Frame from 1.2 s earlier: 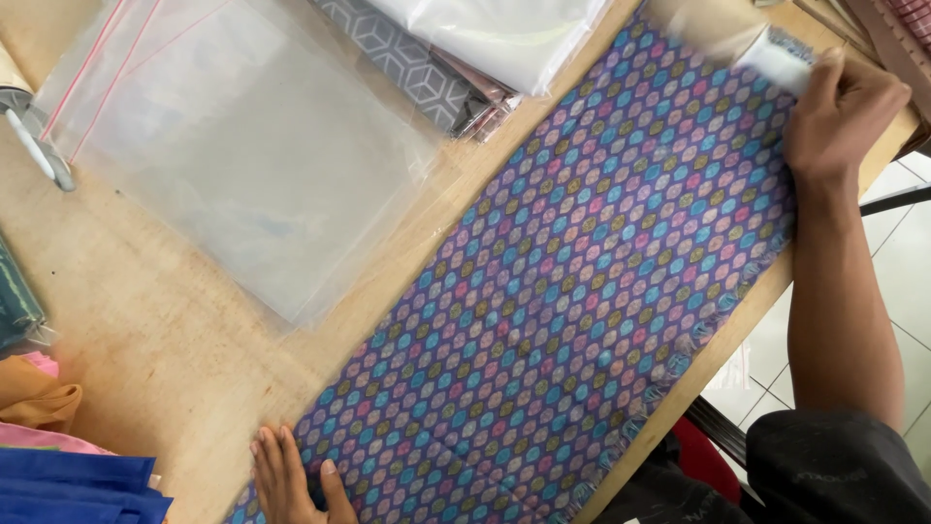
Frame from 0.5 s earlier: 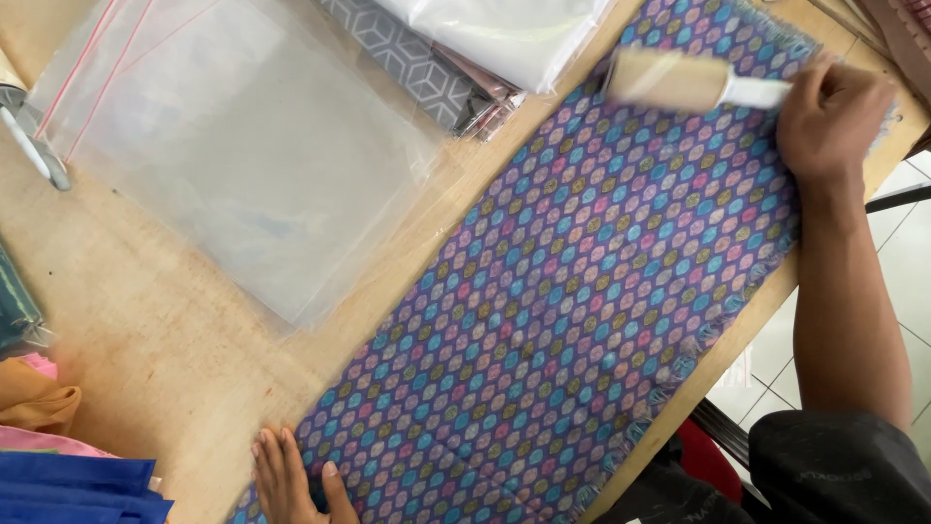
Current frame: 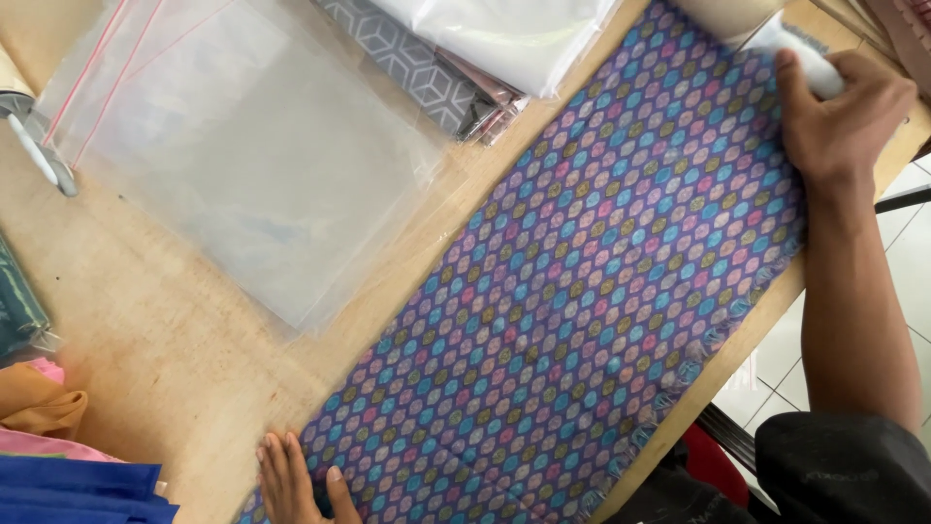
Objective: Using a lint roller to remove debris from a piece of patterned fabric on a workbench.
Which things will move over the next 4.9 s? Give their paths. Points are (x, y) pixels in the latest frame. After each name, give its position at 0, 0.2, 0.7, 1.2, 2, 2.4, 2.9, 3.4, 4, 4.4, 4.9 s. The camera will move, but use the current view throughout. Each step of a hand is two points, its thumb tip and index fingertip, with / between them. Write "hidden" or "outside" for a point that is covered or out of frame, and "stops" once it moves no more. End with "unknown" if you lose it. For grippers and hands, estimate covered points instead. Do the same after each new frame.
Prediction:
lint roller with white handle: (754, 20) (712, 77) (719, 96) (735, 49) (770, 24) (781, 21) (768, 18) (797, 14) (727, 61) (725, 51) (766, 15)
right hand: (782, 48)/(807, 85) (744, 89)/(779, 110) (796, 49)/(804, 112) (825, 42)/(831, 113) (867, 42)/(853, 110) (880, 39)/(860, 101) (874, 34)/(853, 102) (837, 31)/(839, 85) (760, 72)/(792, 102) (753, 68)/(783, 95) (798, 40)/(819, 94)

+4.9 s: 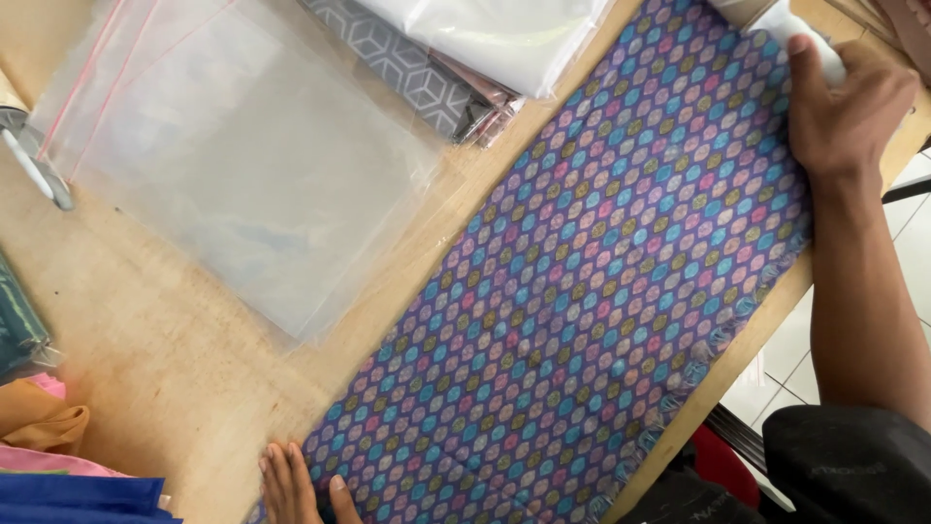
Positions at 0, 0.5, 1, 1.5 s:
lint roller with white handle: (765, 9) (758, 19) (760, 22) (794, 12)
right hand: (798, 33)/(821, 88) (791, 46)/(816, 96) (793, 44)/(812, 93) (829, 22)/(837, 79)

